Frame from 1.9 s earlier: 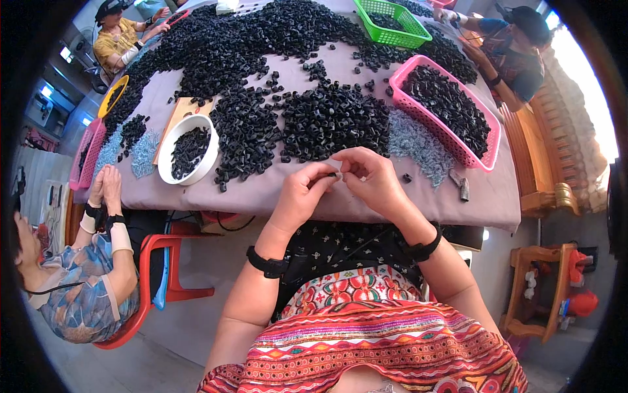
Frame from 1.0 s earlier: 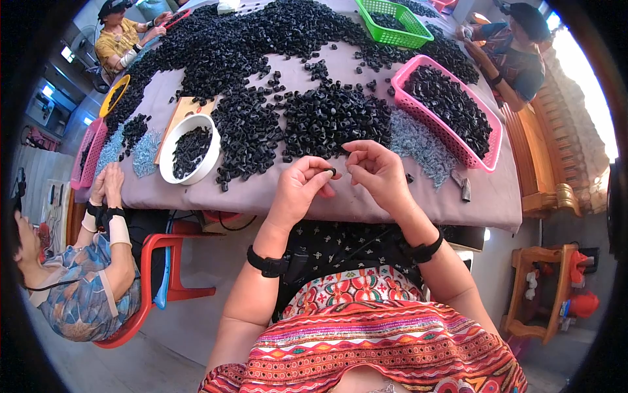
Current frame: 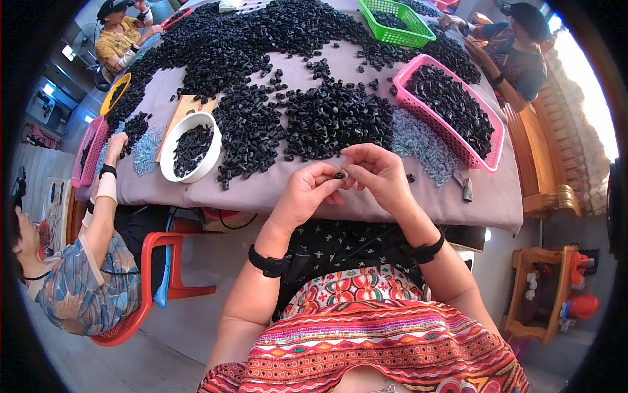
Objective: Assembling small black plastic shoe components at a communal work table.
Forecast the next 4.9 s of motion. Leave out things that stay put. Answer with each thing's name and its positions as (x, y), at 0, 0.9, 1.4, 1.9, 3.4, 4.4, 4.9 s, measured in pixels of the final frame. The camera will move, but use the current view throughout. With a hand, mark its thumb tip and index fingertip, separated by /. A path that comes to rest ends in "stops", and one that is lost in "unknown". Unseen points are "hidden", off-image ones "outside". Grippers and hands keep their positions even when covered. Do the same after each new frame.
small black plastic piece: (339, 176) (340, 175) (341, 176) (341, 176) (312, 154) (314, 155) (324, 155)
left hand: (338, 181)/(344, 176) (340, 180)/(345, 174) (341, 181)/(345, 175) (341, 182)/(346, 178) (312, 157)/(316, 155) (314, 159)/(316, 155) (326, 162)/(328, 158)
right hand: (348, 169)/(343, 153) (352, 172)/(346, 154) (353, 165)/(349, 150) (350, 173)/(345, 158) (348, 155)/(345, 145) (347, 160)/(342, 154) (325, 137)/(325, 132)

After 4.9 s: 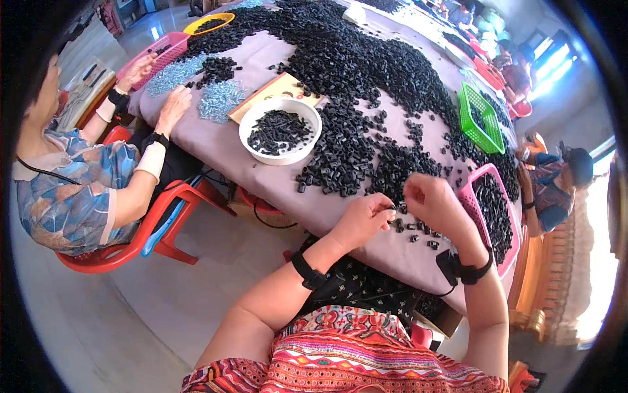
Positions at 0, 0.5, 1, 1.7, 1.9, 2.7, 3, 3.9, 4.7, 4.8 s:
small black plastic piece: (391, 207) (390, 205) (382, 201) (392, 216) (394, 222) (395, 219) (396, 216) (393, 210) hidden hidden
left hand: (391, 214)/(393, 211) (387, 208)/(389, 204) (382, 205)/(383, 201) (392, 217)/(395, 213) (392, 220)/(396, 217) (393, 223)/(396, 222) (393, 218)/(397, 219) (389, 208)/(393, 211) (389, 215)/(391, 216) (385, 213)/(387, 212)
right hand: (409, 197)/(411, 193) (399, 160)/(399, 153) (399, 229)/(402, 225) (405, 219)/(405, 214) (401, 228)/(402, 223) (402, 222)/(399, 217) (402, 219)/(399, 212) (384, 221)/(397, 213) (483, 234)/(492, 226) (465, 238)/(472, 233)

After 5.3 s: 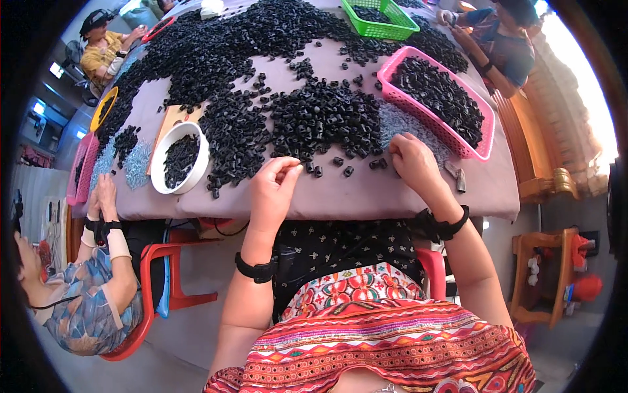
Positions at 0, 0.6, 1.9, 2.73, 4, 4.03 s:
left hand: (296, 167)/(297, 161) (315, 177)/(315, 167) (313, 171)/(309, 164) (323, 179)/(319, 163) stops
right hand: (398, 152)/(395, 148) (401, 153)/(399, 148) (396, 159)/(397, 153) (347, 169)/(345, 164) (334, 167)/(332, 164) (334, 168)/(331, 165)

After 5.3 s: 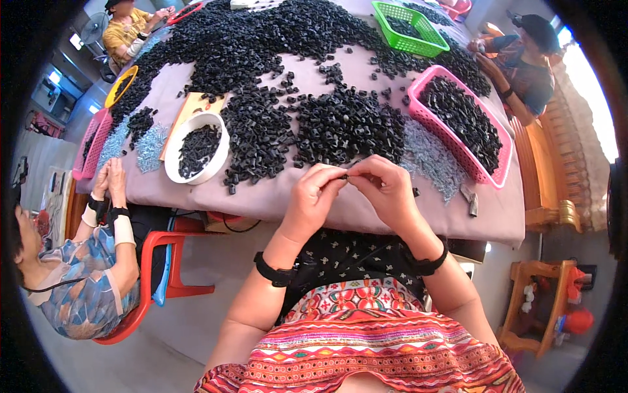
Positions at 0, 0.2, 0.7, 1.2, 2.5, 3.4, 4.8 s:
small black plastic piece: (344, 177) (345, 176) (333, 168) (314, 156) (346, 176) (337, 172) (348, 179)
left hand: (340, 181)/(345, 173) (341, 182)/(345, 174) (327, 170)/(333, 163) (308, 158)/(313, 151) (341, 181)/(344, 175) (334, 174)/(340, 172) (345, 181)/(351, 188)
right hand: (353, 178)/(352, 173) (352, 177)/(350, 170) (344, 173)/(336, 160) (339, 175)/(331, 160) (353, 173)/(344, 159) (330, 188)/(343, 173) (339, 195)/(354, 182)

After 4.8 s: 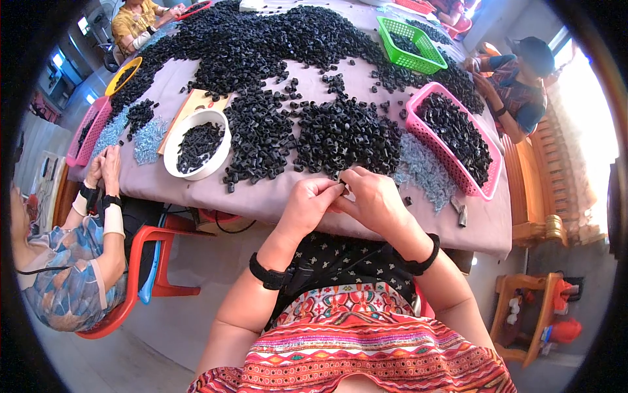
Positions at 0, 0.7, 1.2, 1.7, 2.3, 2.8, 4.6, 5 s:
small black plastic piece: hidden hidden hidden hidden (363, 185) (359, 187) (353, 201) (358, 222)
left hand: (340, 187)/(345, 193) (340, 186)/(346, 196) (340, 186)/(345, 197) (342, 185)/(348, 198) (346, 197)/(351, 177) (357, 197)/(357, 181) (351, 200)/(355, 195) (356, 222)/(360, 218)
right hand: (334, 200)/(349, 188) (333, 202)/(345, 188) (337, 200)/(350, 190) (341, 201)/(346, 189) (440, 165)/(444, 154) (397, 185)/(397, 182) (360, 204)/(357, 186) (362, 217)/(354, 204)

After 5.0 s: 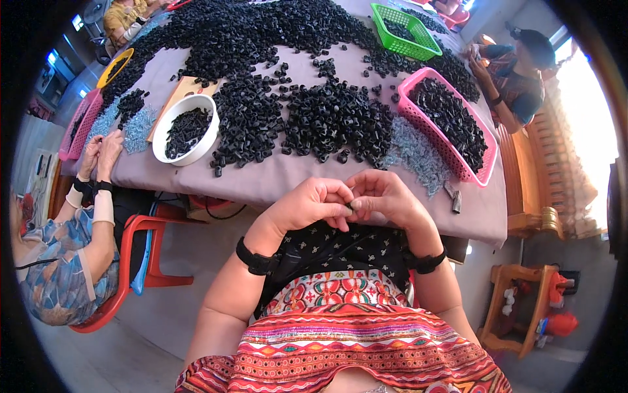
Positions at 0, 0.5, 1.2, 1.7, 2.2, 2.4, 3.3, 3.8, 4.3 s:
small black plastic piece: (349, 206) (339, 173) (337, 173) (339, 174) (343, 181) (345, 178) (338, 168) hidden hidden
left hand: (347, 207)/(352, 203) (337, 177)/(338, 173) (337, 176)/(337, 173) (339, 178)/(340, 175) (343, 185)/(344, 179) (341, 181)/(345, 179) (334, 167)/(341, 173) (328, 163)/(339, 172) (329, 166)/(338, 167)
right hand: (353, 201)/(346, 188) (354, 171)/(351, 163) (351, 156)/(349, 157) (355, 167)/(346, 159) (354, 175)/(341, 167) (349, 177)/(339, 170) (332, 180)/(342, 169) (395, 145)/(406, 127) (434, 273)/(433, 257)

